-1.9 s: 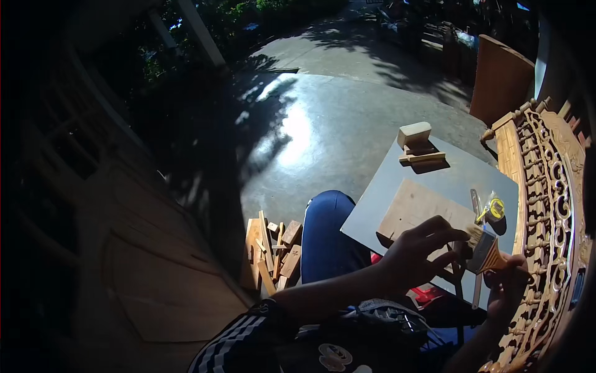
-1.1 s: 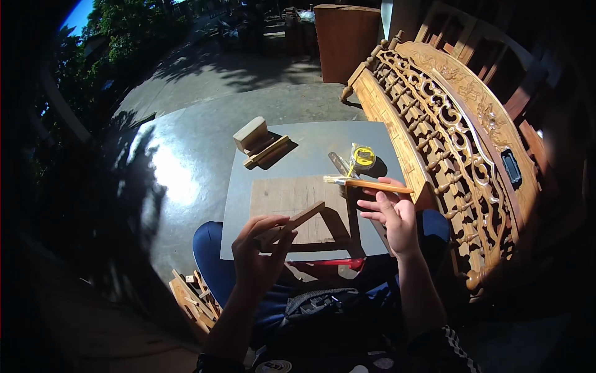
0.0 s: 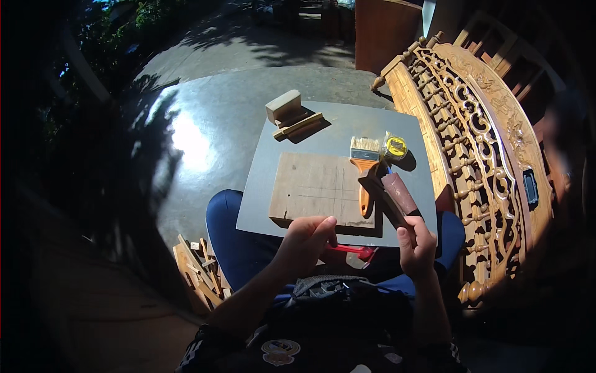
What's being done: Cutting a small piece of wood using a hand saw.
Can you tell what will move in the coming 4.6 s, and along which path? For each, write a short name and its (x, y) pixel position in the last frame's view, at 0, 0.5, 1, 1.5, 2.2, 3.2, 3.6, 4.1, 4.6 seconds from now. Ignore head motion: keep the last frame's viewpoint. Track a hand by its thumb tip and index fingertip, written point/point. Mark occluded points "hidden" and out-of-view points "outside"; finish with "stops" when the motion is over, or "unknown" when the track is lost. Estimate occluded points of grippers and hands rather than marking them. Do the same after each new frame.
dark wooden stick: (387, 201) (364, 194) (359, 224) (366, 235) (354, 220) (352, 211) (341, 222) (313, 202) (317, 193)
folded reddish-brown sandpaper: (400, 192) (400, 192) (409, 194) (366, 206) (359, 216) (333, 218) (373, 206) (418, 182) (418, 182)
left hand: (330, 219)/(333, 244) (379, 229)/(378, 217) (349, 216)/(347, 203) (352, 239)/(346, 209) (342, 254)/(343, 220) (337, 246)/(337, 224) (323, 242)/(327, 219) (284, 227)/(287, 219) (282, 229)/(302, 206)
right hand: (400, 229)/(401, 224) (378, 243)/(379, 239) (416, 208)/(422, 191) (374, 227)/(370, 208) (361, 237)/(361, 227) (341, 251)/(348, 230) (375, 215)/(375, 203) (404, 199)/(407, 185) (393, 214)/(396, 208)

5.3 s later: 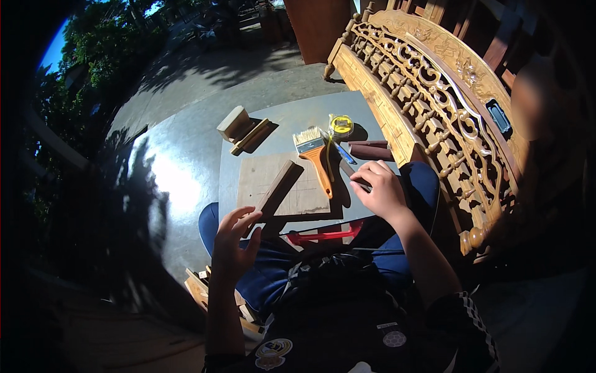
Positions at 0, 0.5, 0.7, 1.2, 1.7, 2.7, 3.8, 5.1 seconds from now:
dark wooden stick: (273, 189) (275, 186) (273, 190) (272, 192) (260, 191) (270, 198) stops
long flat metal file: (358, 179) (358, 179) (358, 179) (358, 179) (358, 179) (362, 192) (319, 183) (304, 173)
left hand: (261, 232)/(261, 213) (264, 213)/(258, 201) (253, 229)/(247, 218) (253, 231)/(244, 220) (287, 234)/(291, 215) (307, 179)/(306, 167) (300, 179)/(298, 173) (306, 173)/(299, 170)

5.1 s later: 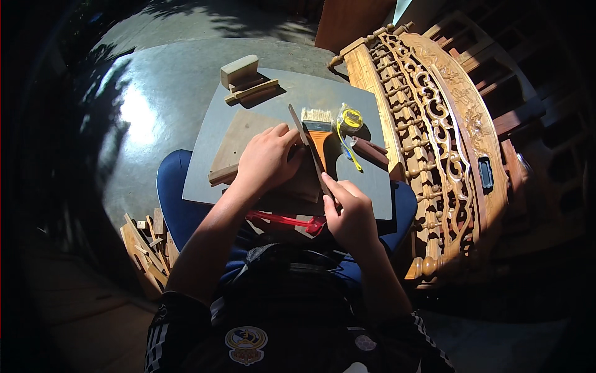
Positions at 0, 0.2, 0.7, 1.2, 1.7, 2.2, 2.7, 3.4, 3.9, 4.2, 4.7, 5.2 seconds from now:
long flat metal file: (310, 152) (306, 149) (298, 131) (303, 135) (299, 131) (309, 148) (309, 153) (302, 138) (314, 164) (303, 137) (307, 139) (323, 178)
right hand: (328, 200)/(324, 177) (323, 194)/(320, 171) (314, 180)/(311, 159) (316, 192)/(318, 158) (323, 199)/(316, 156) (330, 220)/(326, 178) (332, 225)/(327, 185) (324, 208)/(317, 164) (333, 233)/(330, 195) (325, 201)/(318, 160) (326, 208)/(319, 164) (348, 243)/(342, 205)

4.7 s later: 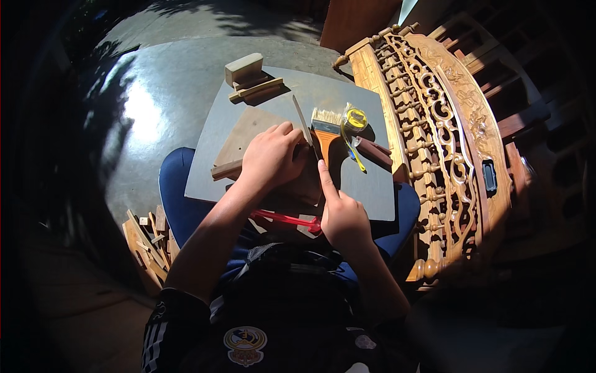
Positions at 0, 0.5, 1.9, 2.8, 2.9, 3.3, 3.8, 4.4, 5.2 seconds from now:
long flat metal file: (309, 139) (326, 178) (310, 148) (312, 152) stops
right hand: (328, 209)/(322, 164) (350, 244)/(344, 206) (331, 216)/(323, 176) (325, 223)/(323, 180) (324, 223)/(322, 179) (345, 215)/(332, 181) (329, 222)/(324, 184) (346, 212)/(333, 178) (337, 217)/(330, 177)

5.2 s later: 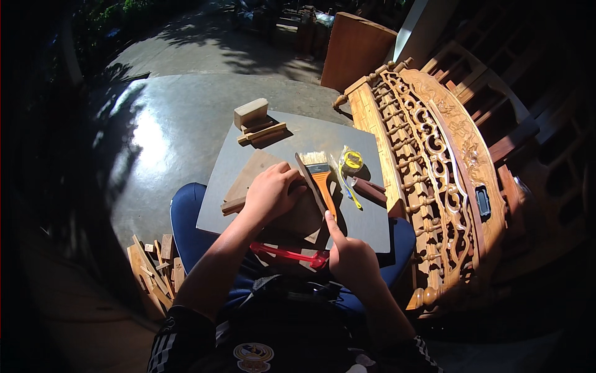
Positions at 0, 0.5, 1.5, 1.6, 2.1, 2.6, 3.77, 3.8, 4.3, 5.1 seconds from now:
long flat metal file: (316, 192) (307, 180) (309, 176) (309, 175) (309, 177) (309, 179) (310, 180) (309, 179) (309, 180) (315, 175)
right hand: (336, 251)/(330, 215) (325, 234)/(321, 197) (323, 227)/(320, 194) (323, 227)/(321, 196) (322, 228)/(321, 197) (321, 229)/(322, 196) (322, 230)/(323, 198) (322, 230)/(323, 198) (325, 228)/(323, 196) (333, 224)/(328, 191)

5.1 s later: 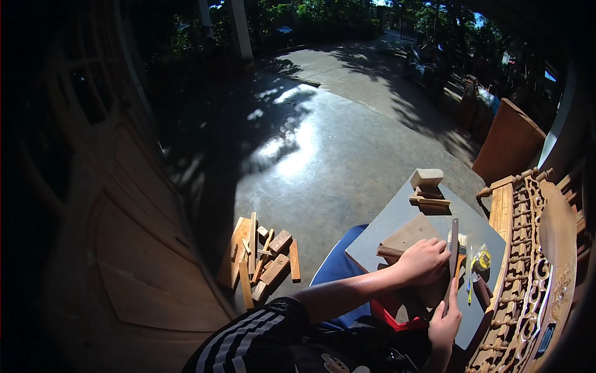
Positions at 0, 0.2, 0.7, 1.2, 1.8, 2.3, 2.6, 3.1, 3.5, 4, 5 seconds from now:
dark wooden stick: (411, 260) (410, 260) (453, 263) (453, 263) (404, 263) (406, 264) (412, 265) (402, 261) stops
long flat metal file: (453, 258) (453, 260) (447, 259) (446, 258) (448, 257) (450, 257) (454, 264) (445, 270) (444, 275) (445, 254) (444, 269)
left hand: (441, 268)/(442, 256) (440, 271)/(443, 257) outside outside/(444, 363) (443, 263)/(443, 252) (442, 265)/(440, 257) (444, 269)/(442, 262) (439, 264)/(437, 259) (438, 261)/(434, 256) (439, 262)/(435, 257) (435, 266)/(433, 257)
right hand: (443, 306)/(456, 277) (442, 307)/(456, 279) (436, 305)/(450, 280) (435, 305)/(451, 278) (436, 312)/(451, 282) (443, 310)/(453, 278) (444, 313)/(455, 284) (435, 326)/(448, 296) (431, 333)/(444, 301) (435, 309)/(448, 276) (430, 327)/(444, 296)

